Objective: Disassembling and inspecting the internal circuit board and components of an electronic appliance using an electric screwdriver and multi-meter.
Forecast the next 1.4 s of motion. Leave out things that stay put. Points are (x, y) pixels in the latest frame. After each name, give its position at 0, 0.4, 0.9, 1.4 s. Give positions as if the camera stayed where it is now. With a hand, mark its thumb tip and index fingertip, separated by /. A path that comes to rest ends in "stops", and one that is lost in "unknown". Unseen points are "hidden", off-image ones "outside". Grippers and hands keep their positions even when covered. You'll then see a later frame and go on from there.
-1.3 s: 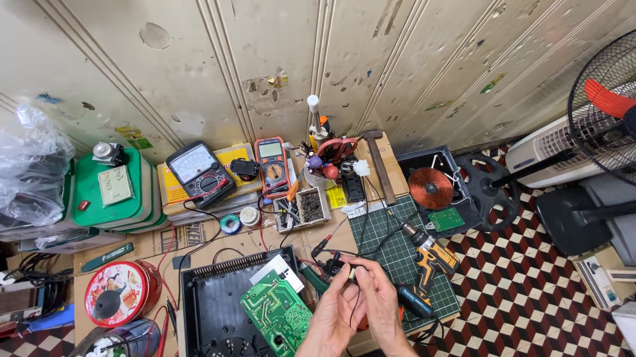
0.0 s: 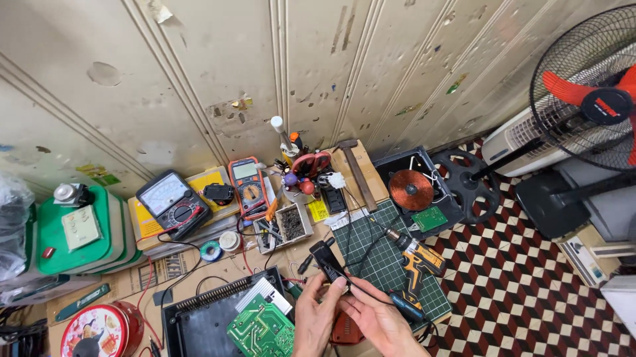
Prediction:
black plastic component with cable: (328, 262) (331, 257) (339, 261) (313, 259)
left hand: (341, 281)/(341, 276) (340, 269)/(344, 268) (345, 276)/(337, 263) (325, 272)/(326, 264)
right hand: (360, 287)/(348, 277) (360, 286)/(356, 275) (360, 280)/(349, 268) (345, 278)/(343, 268)

